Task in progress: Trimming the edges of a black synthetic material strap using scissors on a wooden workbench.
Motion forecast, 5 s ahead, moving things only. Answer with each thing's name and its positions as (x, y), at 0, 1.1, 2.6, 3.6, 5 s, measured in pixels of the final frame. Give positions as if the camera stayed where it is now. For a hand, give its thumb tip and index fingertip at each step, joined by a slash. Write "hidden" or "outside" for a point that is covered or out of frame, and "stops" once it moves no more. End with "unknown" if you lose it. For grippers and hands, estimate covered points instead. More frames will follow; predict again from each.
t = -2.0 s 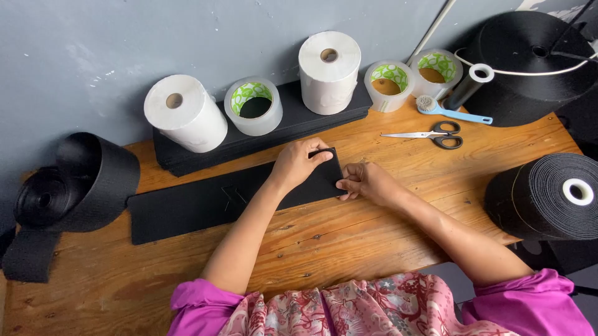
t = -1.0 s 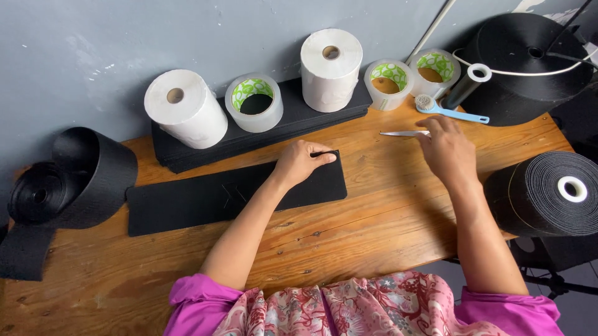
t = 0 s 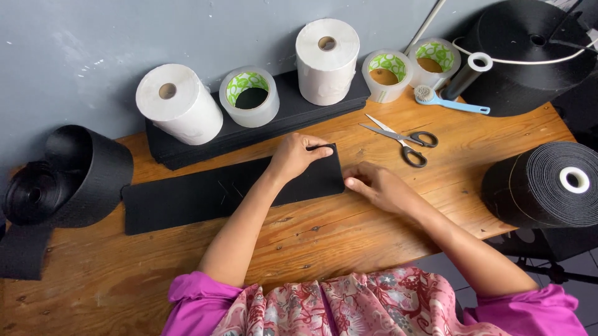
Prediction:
black-handled scissors: (401, 138) (401, 138) (400, 138) (377, 138) (338, 138)
flat black layered strap: (233, 189) (231, 191) (232, 193) (243, 194) (217, 195)
left hand: (330, 150)/(332, 143) (329, 151)/(332, 145) (330, 152)/(333, 147) (343, 159)/(348, 156) (310, 146)/(310, 137)
right hand: (344, 182)/(344, 178) (336, 184)/(347, 192) (411, 160)/(420, 141) (350, 161)/(359, 149) (335, 162)/(340, 154)

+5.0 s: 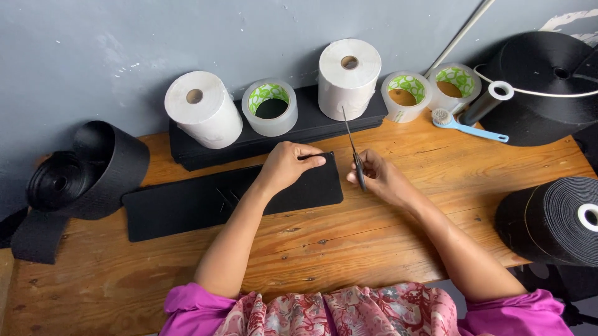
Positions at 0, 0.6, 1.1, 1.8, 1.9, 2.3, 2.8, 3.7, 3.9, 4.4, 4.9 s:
black-handled scissors: (354, 153) (345, 170) (343, 170) (344, 169) (344, 169) (346, 169) (346, 168) (348, 170) (348, 170) (351, 172) (370, 149)
right hand: (349, 177)/(355, 169) (347, 192)/(352, 193) (344, 192)/(349, 192) (345, 192)/(355, 190) (346, 192)/(356, 191) (347, 193)/(358, 191) (348, 193)/(358, 190) (349, 192)/(362, 190) (349, 193)/(363, 191) (351, 195)/(368, 193) (366, 176)/(377, 176)

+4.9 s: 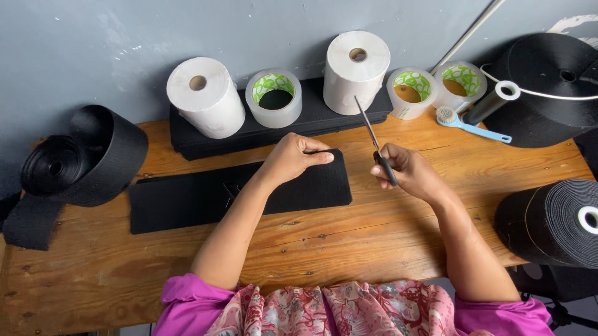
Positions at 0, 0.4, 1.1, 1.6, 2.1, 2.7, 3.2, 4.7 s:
black-handled scissors: (376, 144) (373, 142) (368, 151) (369, 141) (380, 165) (366, 152) (365, 157) (378, 173)
flat black layered strap: (236, 192) (243, 188) (244, 190) (241, 188) (243, 188) (245, 189) (243, 189) (246, 185)
right hand: (370, 171)/(380, 172) (356, 170)/(361, 160) (351, 162)/(361, 148) (355, 167)/(364, 152) (385, 193)/(396, 180) (349, 169)/(364, 155) (348, 166)/(363, 156) (382, 204)/(397, 188)

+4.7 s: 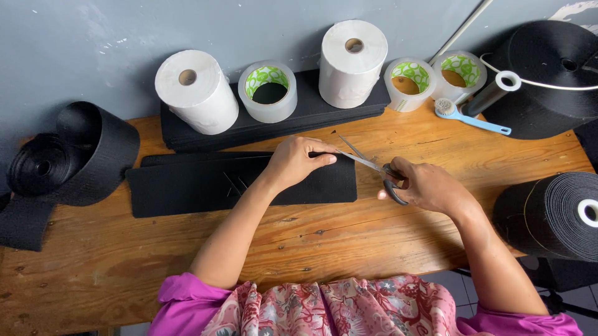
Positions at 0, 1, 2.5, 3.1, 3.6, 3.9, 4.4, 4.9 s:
black-handled scissors: (376, 167) (374, 168) (390, 147) (367, 145) (374, 138) (374, 139) (370, 141) (371, 145)
right hand: (380, 199)/(394, 182) (380, 194)/(393, 182) (369, 166)/(380, 153) (345, 157)/(359, 146) (344, 154)/(358, 146) (343, 154)/(359, 147) (341, 154)/(356, 147) (339, 158)/(354, 152)

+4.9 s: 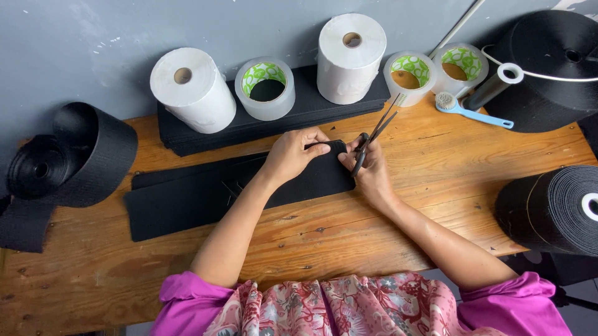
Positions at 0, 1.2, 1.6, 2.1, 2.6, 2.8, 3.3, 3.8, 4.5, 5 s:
black-handled scissors: (370, 140) (365, 144) (365, 146) (366, 145) (365, 144) (365, 144) (365, 143) (361, 145) stops
left hand: (328, 147)/(333, 144) (323, 142)/(324, 135) (323, 141)/(328, 135) (323, 141)/(328, 136) (322, 140)/(326, 135) (322, 140)/(325, 135) (322, 139)/(325, 135) (321, 137)/(324, 132) (323, 156)/(325, 136) (316, 145)/(316, 124)
right hand: (338, 154)/(353, 147) (338, 167)/(351, 153) (339, 166)/(351, 153) (339, 166)/(351, 153) (339, 166)/(351, 152) (339, 166)/(351, 152) (339, 165)/(351, 151) (339, 161)/(350, 147) stops

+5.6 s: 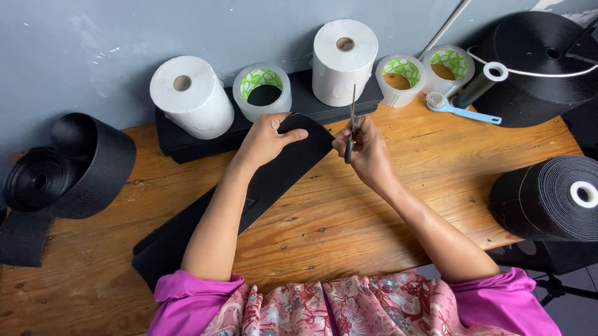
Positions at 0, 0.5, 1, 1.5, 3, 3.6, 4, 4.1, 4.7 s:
black-handled scissors: (352, 129) (367, 126) (362, 132) (347, 138) (351, 139) (358, 135) (358, 132) (358, 131) (343, 165)
left hand: (303, 130)/(302, 122) (300, 128)/(294, 128) (302, 128)/(295, 131) (296, 122)/(289, 126) (321, 136)/(317, 139) (327, 136)/(328, 135) (326, 136)/(329, 134) stops
right hand: (333, 143)/(346, 134) (332, 142)/(351, 134) (330, 144)/(345, 138) (329, 155)/(333, 149) (328, 142)/(344, 138) (327, 142)/(345, 137) (327, 144)/(346, 136) (326, 146)/(345, 137) (332, 186)/(339, 185)

